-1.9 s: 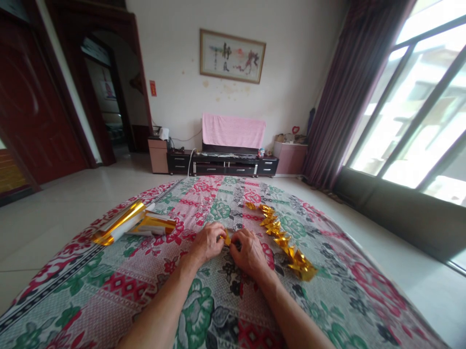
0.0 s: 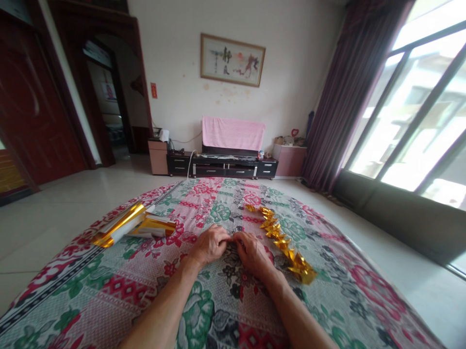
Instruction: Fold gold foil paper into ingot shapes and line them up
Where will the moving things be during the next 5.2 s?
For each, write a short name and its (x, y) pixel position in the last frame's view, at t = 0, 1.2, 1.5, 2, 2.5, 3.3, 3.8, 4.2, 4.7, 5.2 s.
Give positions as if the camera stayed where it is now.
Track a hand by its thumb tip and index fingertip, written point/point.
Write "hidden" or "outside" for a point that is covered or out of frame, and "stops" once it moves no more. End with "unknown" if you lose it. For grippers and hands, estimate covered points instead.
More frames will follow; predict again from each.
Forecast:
left hand: (225, 241)/(231, 243) (225, 244)/(229, 245) (221, 245)/(223, 238) (225, 241)/(228, 245) (226, 245)/(233, 247) (227, 238)/(234, 237) (227, 237)/(233, 236) (229, 235)/(232, 232) (227, 236)/(230, 230) (228, 235)/(229, 237)

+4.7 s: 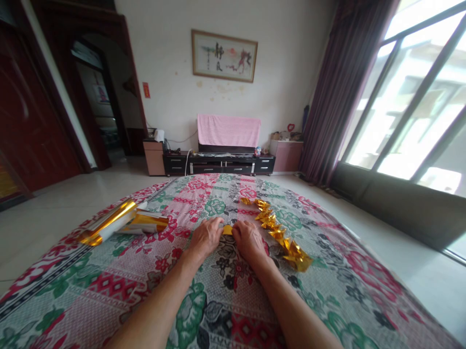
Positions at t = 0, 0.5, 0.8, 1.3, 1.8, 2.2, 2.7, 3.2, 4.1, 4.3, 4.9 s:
left hand: (221, 229)/(224, 223) (222, 228)/(223, 231) (220, 229)/(224, 231) (218, 231)/(225, 232) (222, 231)/(224, 234) (221, 224)/(225, 228) (224, 225)/(228, 227) stops

